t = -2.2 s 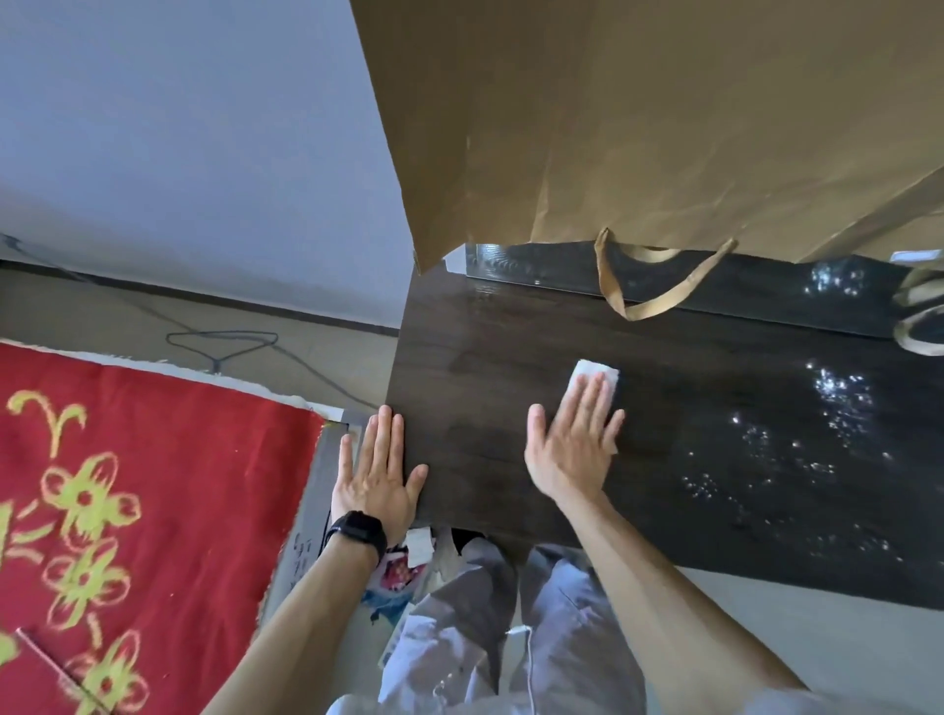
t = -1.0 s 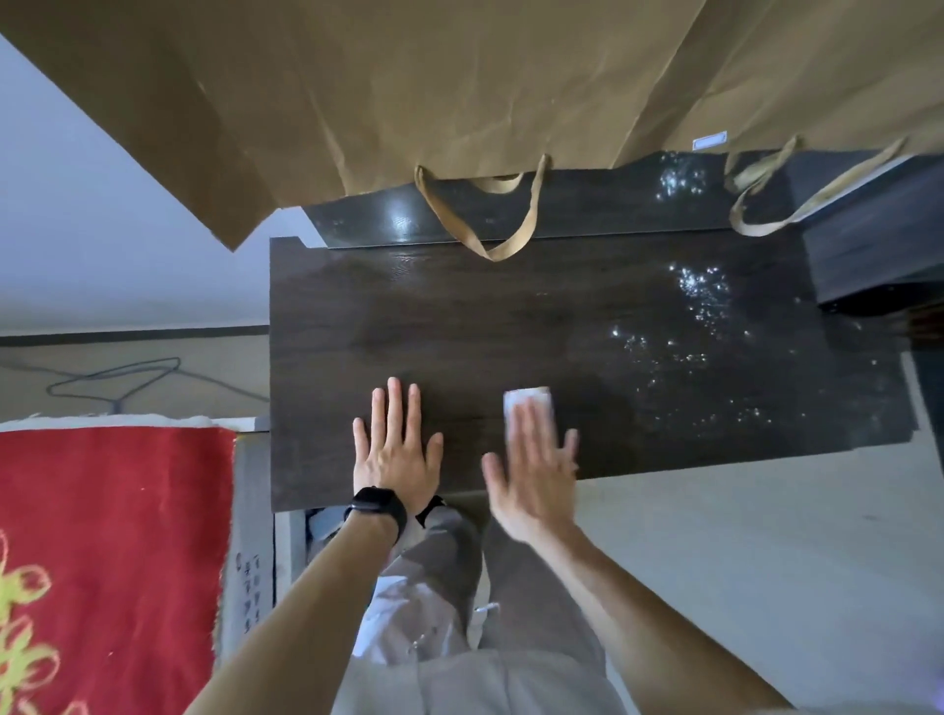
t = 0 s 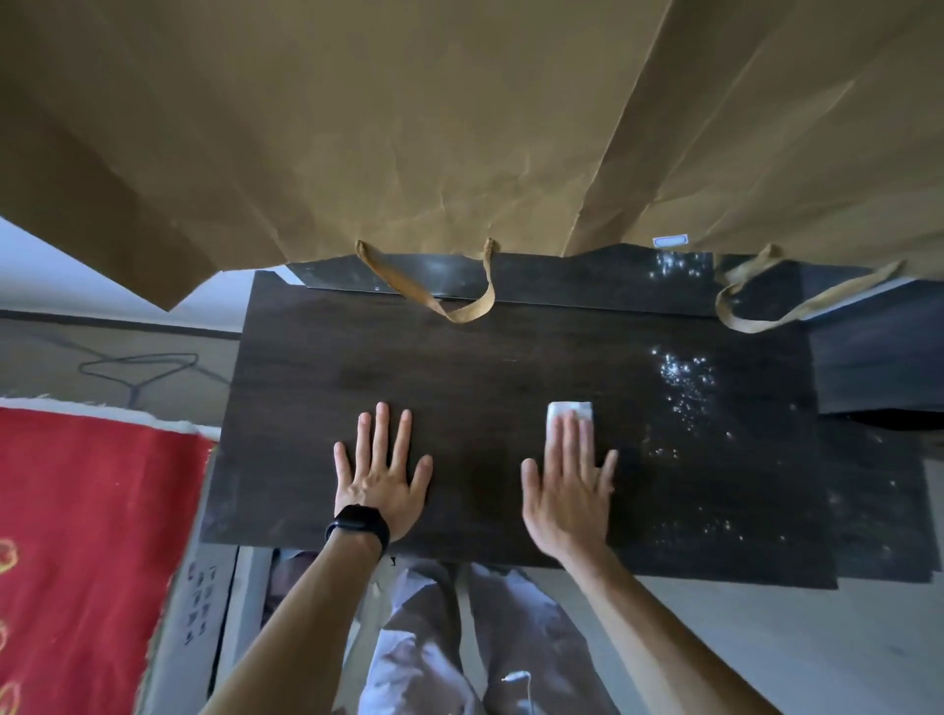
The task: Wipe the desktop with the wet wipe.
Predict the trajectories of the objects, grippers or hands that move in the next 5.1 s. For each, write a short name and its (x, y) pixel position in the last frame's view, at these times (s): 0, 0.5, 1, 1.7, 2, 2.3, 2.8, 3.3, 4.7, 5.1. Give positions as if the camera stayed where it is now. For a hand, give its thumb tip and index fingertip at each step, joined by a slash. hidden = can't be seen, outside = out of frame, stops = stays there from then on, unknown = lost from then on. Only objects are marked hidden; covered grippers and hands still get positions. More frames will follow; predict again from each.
white wet wipe: (569, 423) (545, 399) (653, 339) (562, 360) (697, 340) (679, 360) (806, 346) (795, 358) (594, 465) (519, 491)
left hand: (423, 454)/(400, 410) (423, 448)/(397, 407) (423, 448)/(396, 408) (425, 449)/(398, 407) (430, 450)/(400, 410) (565, 435)/(537, 388) (599, 428)/(570, 384) (598, 427)/(569, 383) (502, 525)/(484, 479) (443, 540)/(421, 492)
right hand: (539, 456)/(570, 418) (520, 441)/(545, 396) (614, 352)/(654, 333) (524, 390)/(562, 354) (658, 362)/(696, 338) (628, 393)/(669, 360) (753, 356)/(794, 353) (740, 375)/(783, 360) (553, 510)/(553, 450) (475, 520)/(487, 466)

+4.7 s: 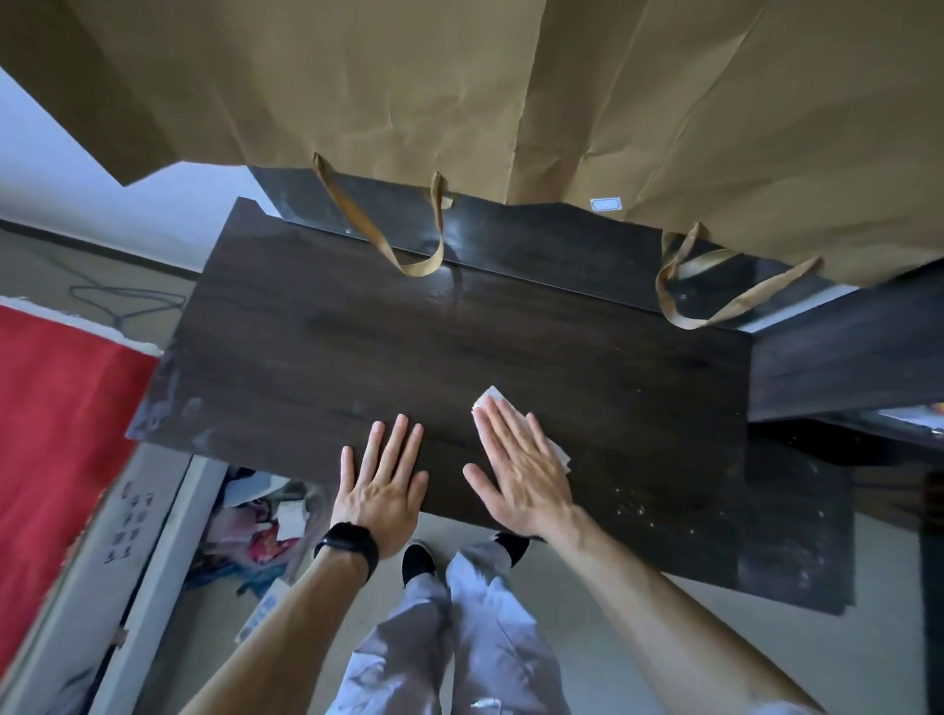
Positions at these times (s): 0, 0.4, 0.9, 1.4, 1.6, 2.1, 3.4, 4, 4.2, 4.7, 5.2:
white wet wipe: (519, 427) (444, 441) (489, 461) (502, 469) (484, 409) (431, 400) (715, 416) (720, 503) (686, 424) (586, 474) (601, 496)
left hand: (419, 468)/(411, 423) (361, 475)/(350, 427) (367, 473)/(352, 426) (370, 473)/(352, 429) (370, 472)/(353, 427) (306, 484)/(303, 438) (532, 422)/(516, 377) stops
right hand: (472, 463)/(484, 409) (394, 459)/(418, 413) (437, 465)/(472, 425) (451, 479)/(484, 434) (445, 423)/(460, 381) (385, 400)/(420, 366) (682, 387)/(725, 386) (694, 448)/(736, 466) (644, 404)/(683, 388) (538, 472)/(569, 436) (554, 495)/(578, 457)

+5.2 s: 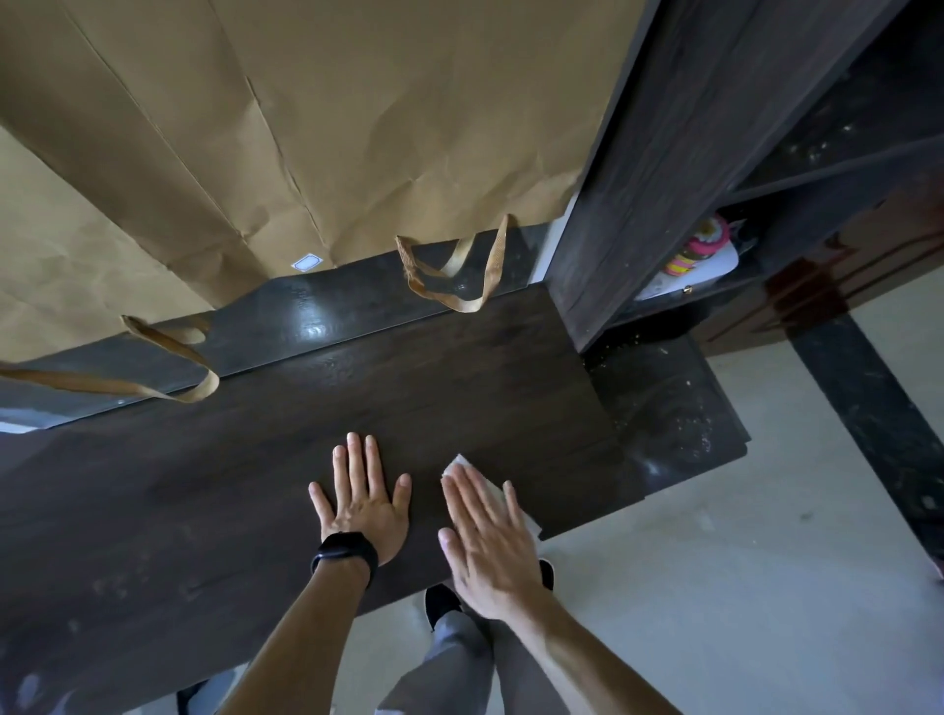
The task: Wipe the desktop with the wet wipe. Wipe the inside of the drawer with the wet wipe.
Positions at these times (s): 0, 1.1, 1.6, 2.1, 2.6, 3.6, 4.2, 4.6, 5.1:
white wet wipe: (490, 497) (605, 433) (603, 397) (637, 482) (608, 438) (597, 471) (625, 469) (625, 475) (630, 457)
left hand: (401, 473)/(364, 438) (398, 472)/(361, 437) (502, 481)/(478, 439) (585, 415)/(563, 381) stops
right hand: (447, 524)/(455, 475) (568, 449)/(594, 416) (588, 429)/(598, 392) (631, 446)/(602, 430) (615, 437)/(592, 424) (610, 483)/(590, 473) (616, 509)/(608, 464) (624, 515)/(616, 472) (618, 488)/(611, 450)

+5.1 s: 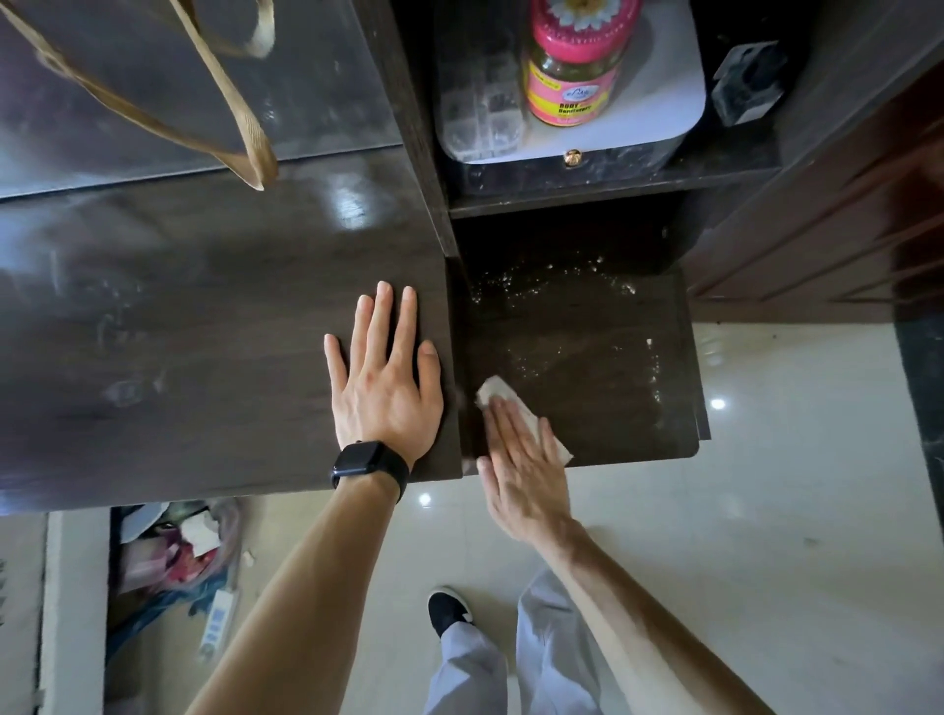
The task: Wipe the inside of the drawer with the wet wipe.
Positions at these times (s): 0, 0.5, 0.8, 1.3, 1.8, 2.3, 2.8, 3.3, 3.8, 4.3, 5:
white wet wipe: (521, 419) (513, 383) (583, 343) (519, 323) (506, 313) (510, 304) (505, 275) (507, 276) (539, 323) (649, 334) (576, 342)
right hand: (490, 453)/(499, 405) (487, 425)/(483, 376) (543, 369)/(566, 327) (482, 349)/(494, 307) (470, 367)/(472, 309) (475, 334)/(483, 289) (468, 320)/(481, 256) (474, 306)/(484, 258) (497, 347)/(523, 305) (591, 313)/(651, 316) (549, 375)/(573, 328)

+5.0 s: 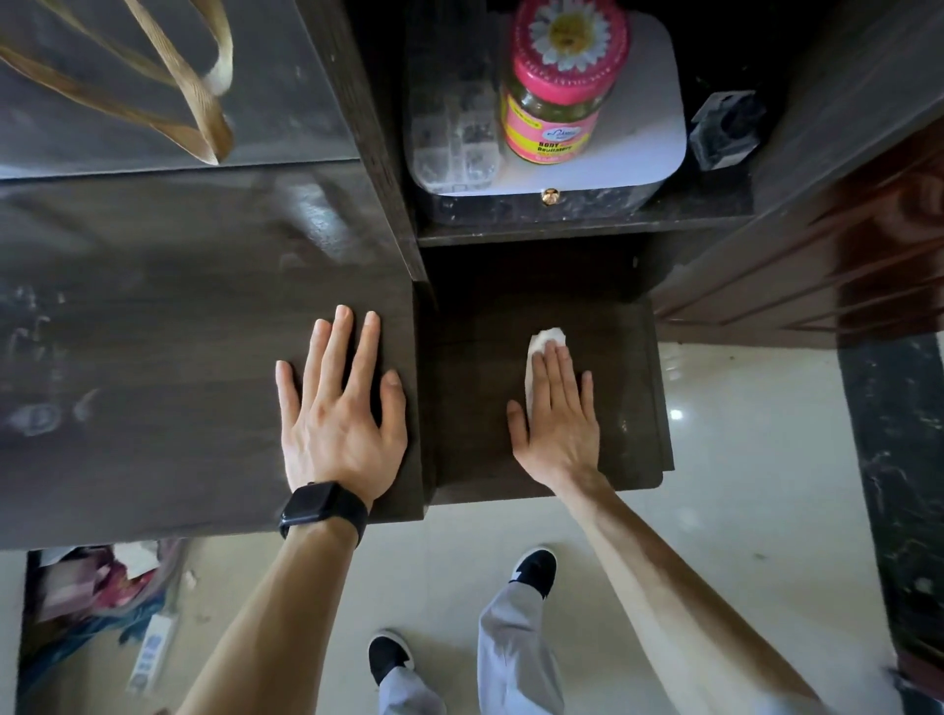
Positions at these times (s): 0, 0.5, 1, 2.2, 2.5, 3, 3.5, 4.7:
white wet wipe: (546, 369) (645, 371) (659, 387) (590, 437) (473, 363) (647, 448) (647, 342) outside
left hand: (383, 374)/(363, 316) (384, 372)/(365, 316) (382, 374)/(363, 318) (383, 373)/(363, 317) (383, 374)/(363, 318) (384, 373)/(364, 317) (383, 374)/(364, 318) (517, 670)/(528, 582)
right hand: (518, 401)/(544, 354) (579, 363)/(629, 345) (591, 381)/(639, 360) (528, 457)/(562, 418) (447, 412)/(440, 365) (576, 435)/(627, 418) (590, 339)/(634, 315) outside

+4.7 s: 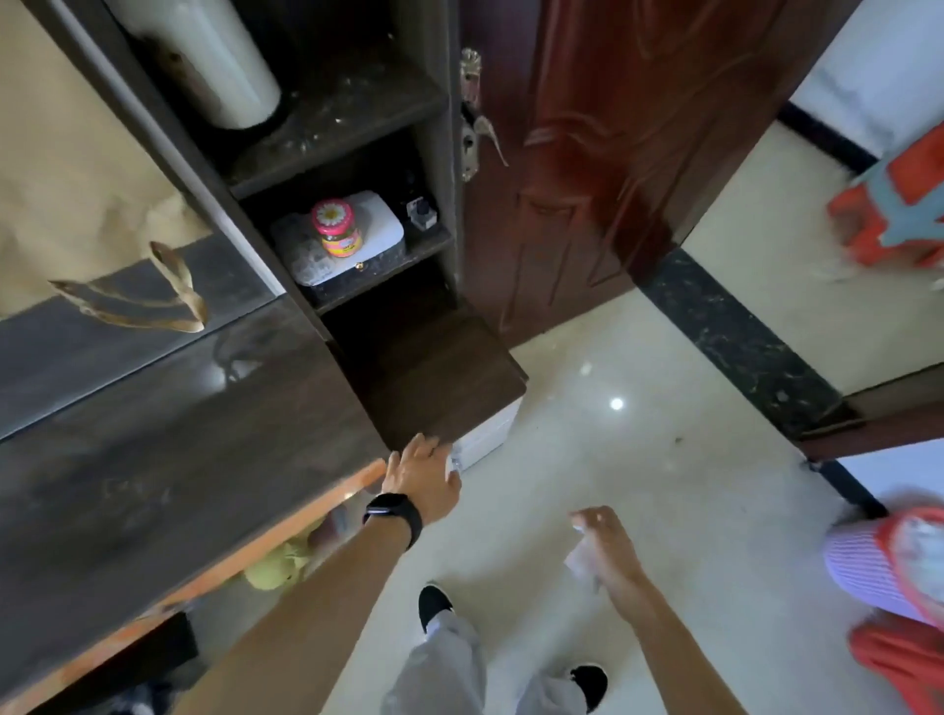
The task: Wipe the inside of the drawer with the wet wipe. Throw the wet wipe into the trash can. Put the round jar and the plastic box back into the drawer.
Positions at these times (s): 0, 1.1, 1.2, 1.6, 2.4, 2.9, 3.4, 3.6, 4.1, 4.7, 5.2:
white wet wipe: (586, 559) outside outside outside outside hidden hidden hidden hidden hidden hidden
left hand: (455, 466)/(448, 437) outside outside outside outside outside outside outside outside (354, 417)/(293, 359) (289, 292)/(224, 210)
right hand: (566, 522)/(569, 525) outside outside outside outside outside outside outside outside (483, 308)/(451, 264) (341, 256)/(356, 197)

